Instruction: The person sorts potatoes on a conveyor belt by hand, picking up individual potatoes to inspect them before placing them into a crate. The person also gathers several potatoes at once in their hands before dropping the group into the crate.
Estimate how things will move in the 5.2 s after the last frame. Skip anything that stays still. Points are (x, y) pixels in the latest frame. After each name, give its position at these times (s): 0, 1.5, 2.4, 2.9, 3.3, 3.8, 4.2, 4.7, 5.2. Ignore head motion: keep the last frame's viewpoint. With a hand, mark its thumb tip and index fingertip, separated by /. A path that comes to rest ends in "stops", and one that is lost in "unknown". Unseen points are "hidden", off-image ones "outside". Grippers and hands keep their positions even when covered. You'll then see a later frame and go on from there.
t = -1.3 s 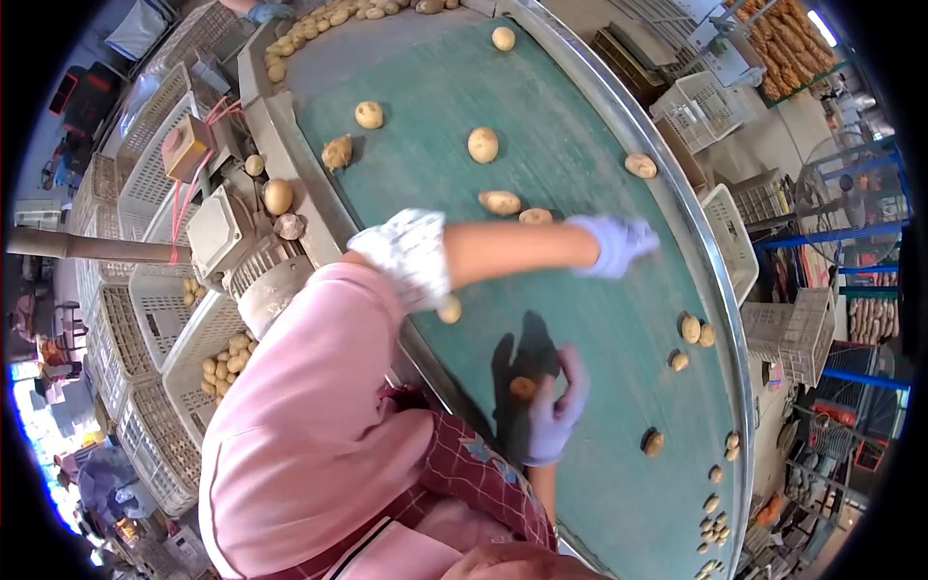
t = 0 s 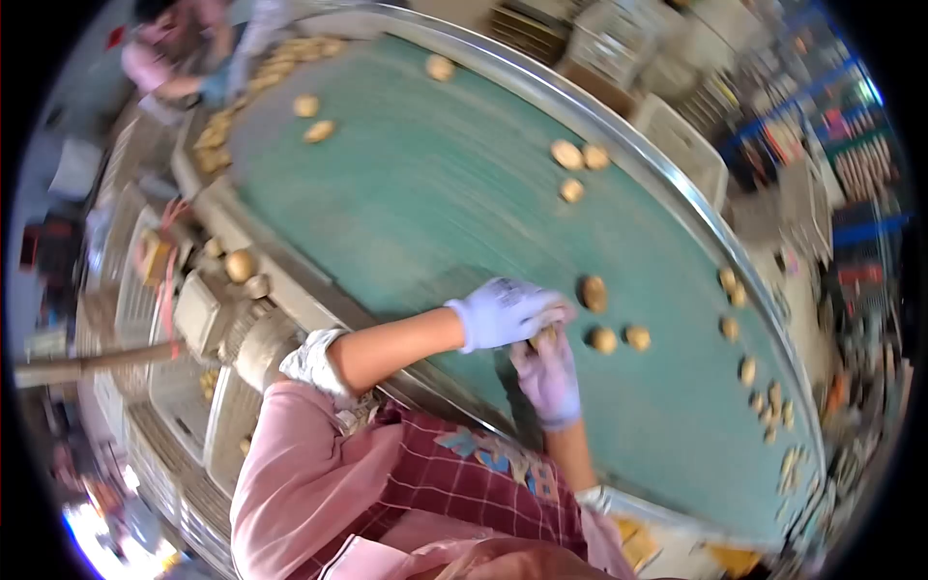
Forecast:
handful of potatoes: (545, 338) (702, 407) (718, 420) (732, 436) (745, 455) (742, 445) (770, 467) (767, 490) (778, 486)
round tan potato: hidden hidden hidden hidden hidden hidden (728, 488) (728, 488) (756, 400)
left hand: (554, 315)/(564, 302) (690, 281)/(704, 259) (750, 341)/(764, 339) (716, 350)/(720, 334) (739, 363)/(748, 343) (677, 334)/(691, 326) (639, 514)/(639, 496) (755, 516)/(772, 507) (776, 432)/(782, 414)
right hand: (548, 337)/(543, 323) (724, 396)/(714, 387) (736, 410)/(730, 399) (753, 430)/(749, 414) (761, 444)/(758, 439) (759, 445)/(754, 430) (781, 470)/(781, 456) (769, 477)/(768, 459) (791, 485)/(793, 467)

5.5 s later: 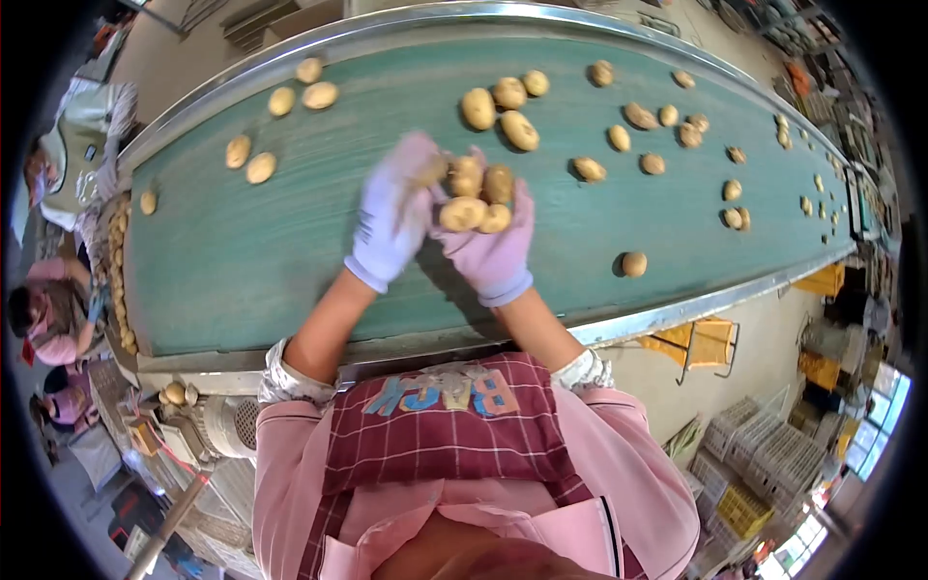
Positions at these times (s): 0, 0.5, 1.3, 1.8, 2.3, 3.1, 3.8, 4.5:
handful of potatoes: (477, 196) (649, 225) (688, 210) (714, 212) (737, 209) (765, 213) (787, 197) (788, 195)
round tan potato: (431, 170) (614, 209) (642, 202) (669, 203) (696, 201) (728, 204) hidden hidden
smooth yellow potato: (535, 83) (535, 83) (535, 83) (618, 105) (709, 65) (767, 142) (776, 170) (776, 170)
oblong brown potato: (639, 116) (639, 116) (614, 110) hidden hidden hidden hidden hidden
rough knobby potato: (735, 154) (735, 154) (735, 154) (735, 154) (735, 154) (735, 154) (752, 187) (766, 221)
left hand: (428, 193)/(433, 160) (602, 173)/(620, 152) (624, 124)/(618, 101) (613, 70)/(603, 84) (683, 42)/(681, 42) (732, 106)/(734, 113) (814, 223)/(812, 206) (794, 183)/(775, 175)
right hand: (525, 185)/(482, 156) (692, 234)/(662, 191) (718, 212)/(695, 183) (738, 207)/(718, 184) (758, 210)/(741, 186) (779, 211)/(767, 192) (792, 202)/(775, 181) (791, 180)/(778, 163)

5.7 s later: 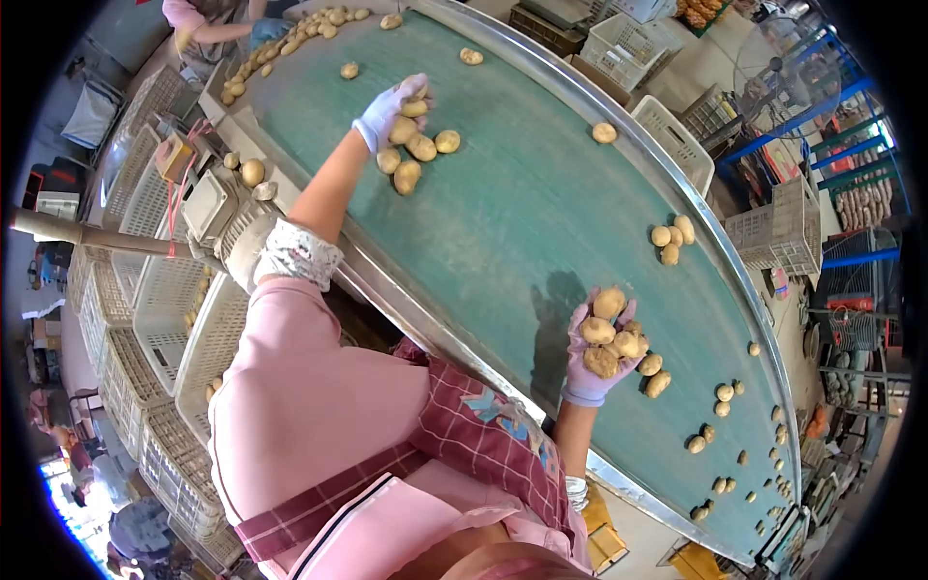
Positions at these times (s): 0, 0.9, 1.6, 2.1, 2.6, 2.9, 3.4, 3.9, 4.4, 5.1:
handful of potatoes: (612, 333) (605, 331) (649, 369) (709, 439) (701, 411) (721, 423) (725, 462) (728, 450) (749, 483) (750, 496)
rough knobby potato: (600, 361) (603, 365) (644, 400) (701, 467) (697, 436) (719, 446) (721, 482) (724, 470) (745, 502) (745, 515)
left hand: (426, 78)/(432, 94) (477, 261)/(476, 280) (524, 350)/(534, 329) (633, 452)/(636, 437) (672, 336)/(664, 339) (637, 172)/(650, 143) (732, 337)/(729, 331) (761, 327)/(760, 311) (831, 368)/(836, 343) (701, 501)/(706, 496)
right hand: (649, 342)/(635, 302) (660, 349)/(640, 318) (701, 409)/(690, 385) (747, 470)/(753, 440) (750, 426)/(748, 393) (767, 431)/(768, 398) (763, 481)/(770, 449) (772, 461)/(776, 434) (784, 495)/(794, 469) (779, 515)/(789, 492)

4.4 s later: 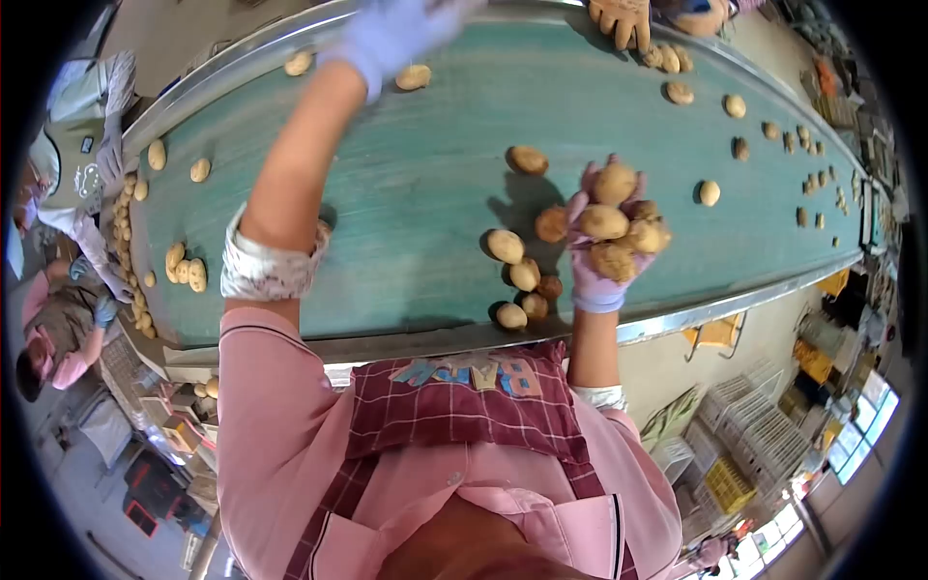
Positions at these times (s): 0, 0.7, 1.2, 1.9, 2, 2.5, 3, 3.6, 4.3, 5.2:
handful of potatoes: (621, 222) (655, 232) (521, 186) (367, 103) (307, 15) outside hidden hidden hidden hidden
rough knobby potato: (612, 261) (655, 280) (538, 249) hidden hidden hidden hidden hidden hidden hidden
pale oval potato: hidden hidden hidden hidden hidden hidden (486, 16) (555, 49) hidden hidden
left hand: (476, 14)/outside (468, 316)/(492, 299) (381, 211)/(387, 161) (273, 91)/(274, 70) (206, 21)/(214, 8) (130, 131)/(126, 119) (393, 72)/(396, 42) (555, 60)/(553, 29) (515, 53)/(492, 26) (808, 160)/(781, 140)
right hand: (672, 226)/(649, 176) (706, 257)/(689, 212) (574, 190)/(540, 147) (322, 55)/(303, 44) outside outside (670, 133)/(671, 101) (658, 145)/(647, 96) (633, 226)/(623, 227) (798, 226)/(793, 151)

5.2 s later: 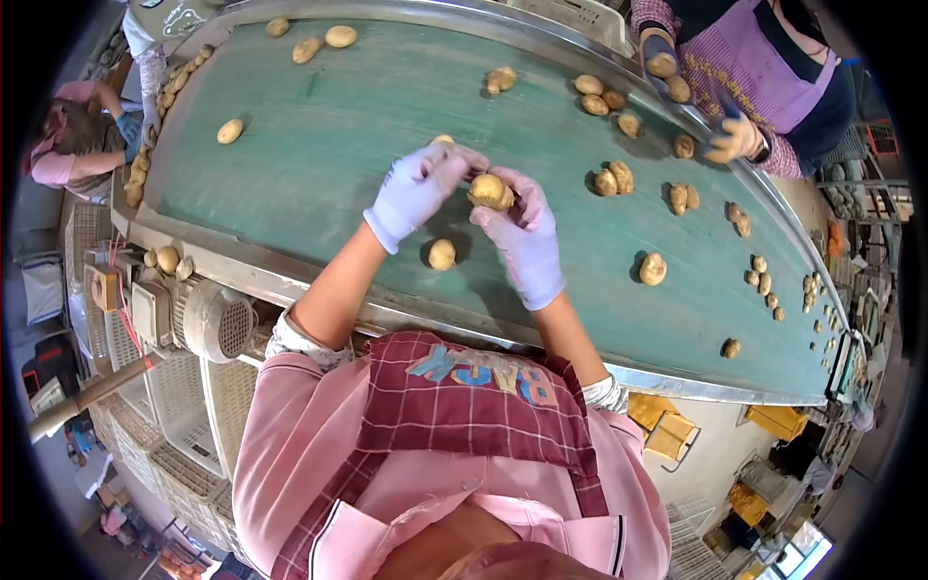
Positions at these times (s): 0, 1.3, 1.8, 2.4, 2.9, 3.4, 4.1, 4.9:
cleft yellow potato: (490, 191) (696, 244) (707, 252) (707, 252) (707, 252) (707, 252) (707, 252) hidden
small knobby potato: (500, 80) (500, 80) (497, 41) (722, 277) (731, 268) (830, 107) hidden hidden
left hand: (465, 162)/(476, 161) (386, 393)/(377, 377) (504, 64)/(492, 23) (721, 291)/(742, 256) (739, 269)/(726, 257) (559, 9)/outside (755, 249)/(758, 235) (817, 308)/(813, 294)
right hand: (479, 216)/(497, 173) (656, 249)/(673, 220) (673, 296)/(682, 269) (743, 277)/(721, 257) (747, 270)/(729, 249) (829, 139)/(839, 120) (782, 326)/(788, 311) (829, 261)/(823, 248)

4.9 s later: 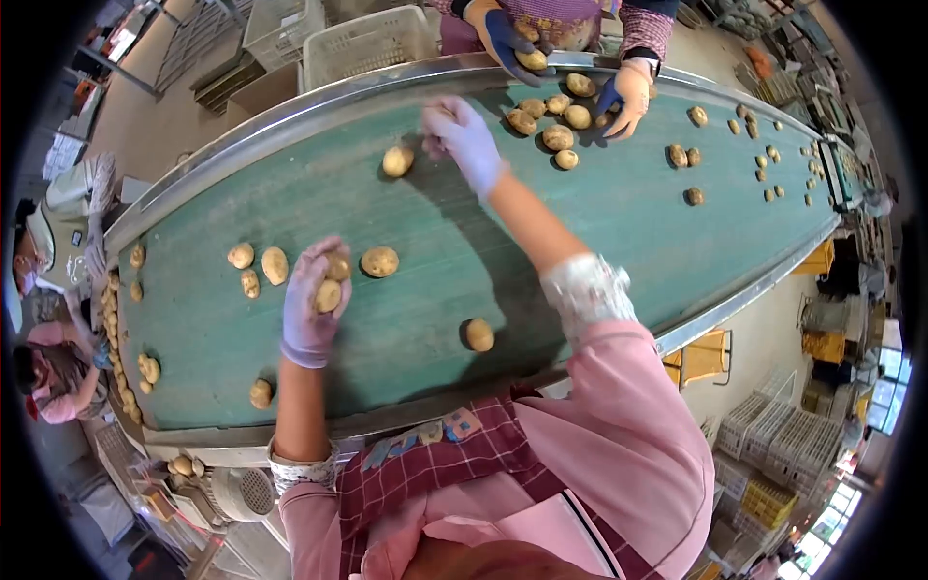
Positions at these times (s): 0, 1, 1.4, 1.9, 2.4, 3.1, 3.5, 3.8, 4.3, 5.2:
handful of brown potatoes: (332, 283) (636, 214) (645, 212) (709, 194) (710, 196) (704, 213) (745, 235) (799, 264) (781, 245) (787, 226)
small pale yellow potato: (567, 159) (567, 159) (567, 159) (567, 159) (567, 159) (590, 181) hidden hidden hidden hidden
dark brown potato: hidden hidden hidden hidden hidden (715, 178) (715, 178) (746, 206) (784, 250) (787, 233)
left hand: (330, 260)/(338, 238) (526, 148)/(527, 133) (568, 147)/(550, 129) (670, 151)/(665, 120) (703, 168)/(705, 143) (568, 178)/(553, 164) (691, 184)/(687, 169) (741, 263)/(746, 256) (784, 241)/(783, 214) (788, 218)/(781, 199)
right hand: (428, 120)/(423, 113) (665, 197)/(630, 167) (668, 195)/(639, 163) (734, 197)/(708, 158) (731, 197)/(705, 167) (727, 192)/(701, 171) (766, 218)/(742, 194) (818, 269)/(808, 240) (787, 237)/(769, 214) (792, 219)/(774, 202)

